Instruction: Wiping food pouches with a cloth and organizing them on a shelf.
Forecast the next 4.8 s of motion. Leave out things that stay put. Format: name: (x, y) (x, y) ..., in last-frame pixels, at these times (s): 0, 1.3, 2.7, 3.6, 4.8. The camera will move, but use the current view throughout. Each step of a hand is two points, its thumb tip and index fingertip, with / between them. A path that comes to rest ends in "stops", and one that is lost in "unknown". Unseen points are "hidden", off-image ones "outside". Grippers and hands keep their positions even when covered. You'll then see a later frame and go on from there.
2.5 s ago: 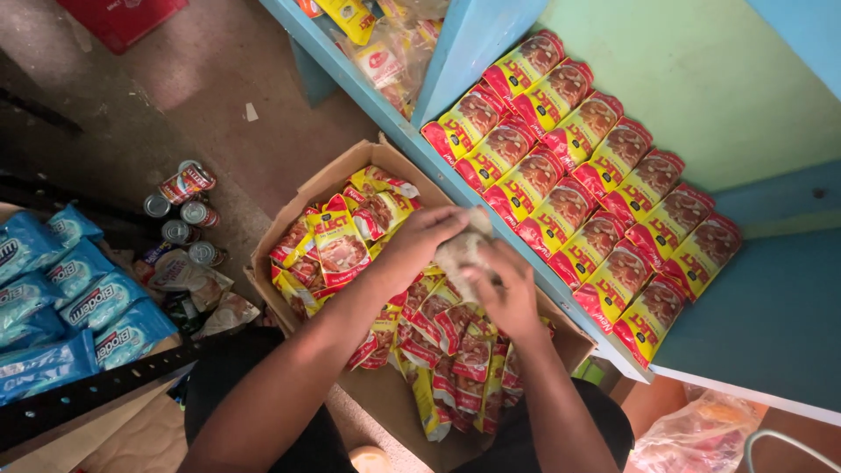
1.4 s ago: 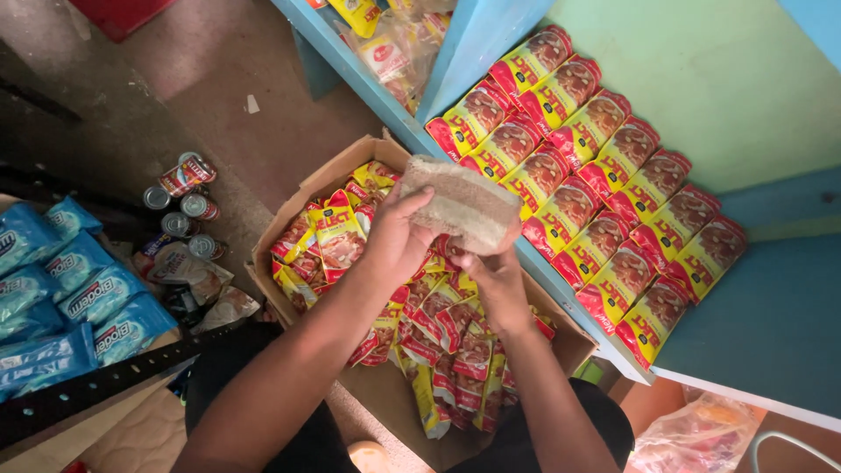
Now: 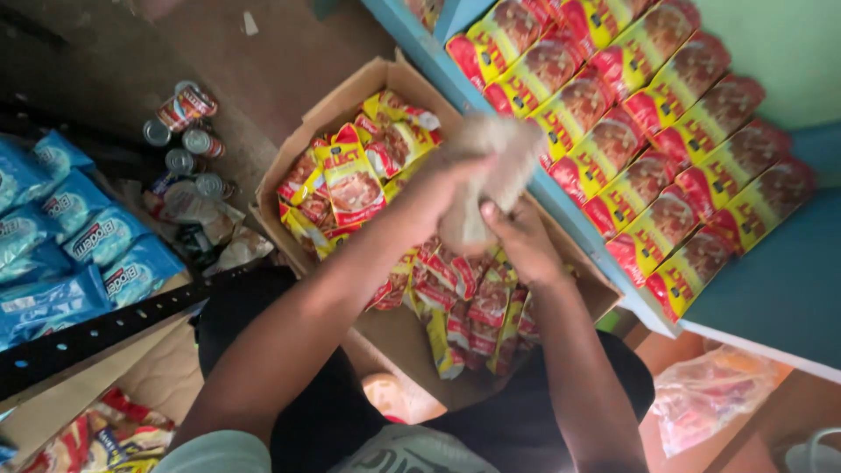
beige cloth: (490, 177) (429, 128) (428, 119) (436, 123) (474, 153)
red and yellow food pouch: hidden hidden (517, 170) (508, 169) (505, 203)
left hand: (491, 159)/(508, 151) (421, 102)/(435, 93) (454, 132)/(460, 113) (458, 136)/(460, 120) (495, 177)/(499, 138)
right hand: (487, 205)/(481, 186) (477, 275)/(459, 257) (563, 203)/(571, 200) (567, 181)/(568, 170) (543, 210)/(499, 168)

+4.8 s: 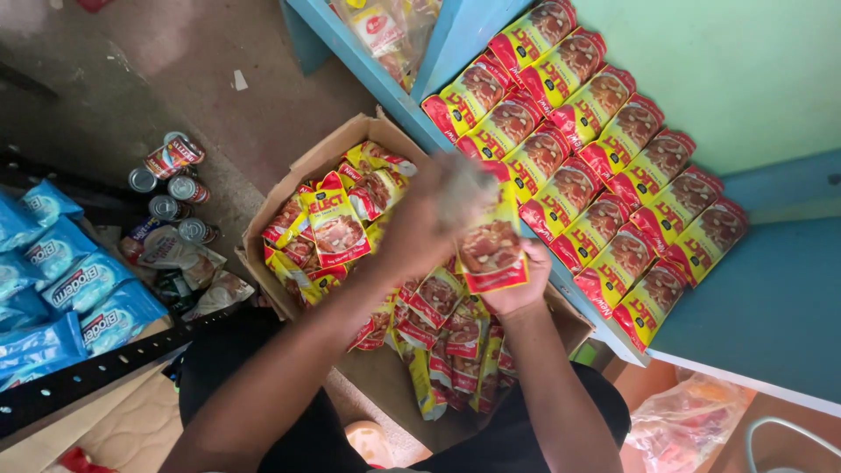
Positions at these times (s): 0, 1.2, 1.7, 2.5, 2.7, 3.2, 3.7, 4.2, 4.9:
beige cloth: (463, 191) (470, 210) (506, 286) (516, 289) (495, 305) (500, 246) (482, 203) (475, 257) (501, 258)
red and yellow food pouch: (490, 236) (500, 225) (501, 217) (495, 226) (508, 214) (503, 213) (505, 227) (525, 220) (475, 214)
left hand: (482, 212)/(485, 177) (476, 218)/(473, 171) (517, 299)/(531, 257) (519, 314)/(531, 276) (504, 287)/(519, 265) (497, 261)/(510, 225) (483, 223)/(489, 191) (480, 232)/(489, 226) (490, 277)/(504, 240)
right hand: (525, 243)/(484, 205) (554, 215)/(495, 195) (565, 221)/(488, 208) (559, 224)/(482, 214) (573, 219)/(499, 197) (576, 225)/(507, 199) (581, 227)/(514, 190) (596, 223)/(519, 190) (544, 220)/(482, 225)

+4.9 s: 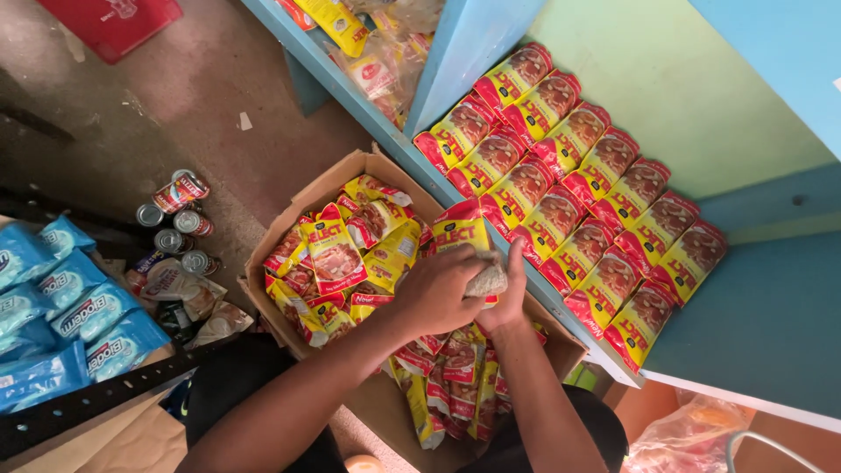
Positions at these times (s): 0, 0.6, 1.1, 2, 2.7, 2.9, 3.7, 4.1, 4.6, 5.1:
beige cloth: (488, 277) (505, 300) (426, 216) (483, 252) (461, 218) (447, 210) (473, 241) (466, 233) (455, 222) (419, 187)
red and yellow food pouch: (463, 238) (475, 243) (484, 250) (472, 250) (474, 273) (468, 273) (465, 289) (467, 276) (461, 272) (476, 257)
left hand: (478, 295)/(489, 260) (508, 320)/(517, 281) (423, 213)/(415, 188) (484, 272)/(489, 229) (470, 240)/(466, 194) (458, 229)/(448, 192) (460, 266)/(478, 230) (457, 264)/(467, 227) (450, 247)/(453, 208) (431, 204)/(419, 178)
right hand: (528, 241)/(470, 248) (540, 241)/(471, 238) (549, 242)/(477, 222) (543, 248)/(473, 231) (533, 255)/(467, 240) (519, 266)/(459, 255) (468, 273)/(464, 241) (469, 267)/(470, 227) (461, 278)/(463, 229) (478, 272)/(479, 232)

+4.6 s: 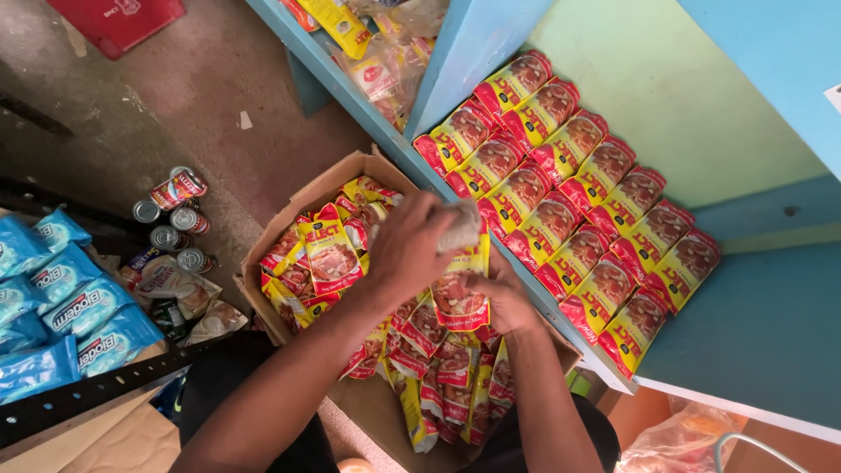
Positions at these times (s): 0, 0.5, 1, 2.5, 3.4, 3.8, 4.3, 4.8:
beige cloth: (457, 226) (422, 190) (469, 253) (444, 253) (474, 239) (455, 221) (469, 244) (476, 254)
red and yellow food pouch: (463, 276) (477, 261) (502, 244) (486, 267) (488, 258) (471, 269) (472, 274) (459, 291)
left hand: (452, 251)/(456, 211) (434, 207)/(422, 181) (475, 275)/(466, 246) (460, 243)/(449, 223) (471, 249)/(463, 218) (457, 230)/(444, 204) (468, 254)/(464, 220) (469, 267)/(471, 230)
right hand: (462, 281)/(465, 233) (479, 276)/(481, 236) (508, 254)/(509, 228) (483, 255)/(480, 232) (481, 262)/(479, 235) (467, 272)/(467, 235) (470, 273)/(472, 237) (461, 275)/(462, 244)

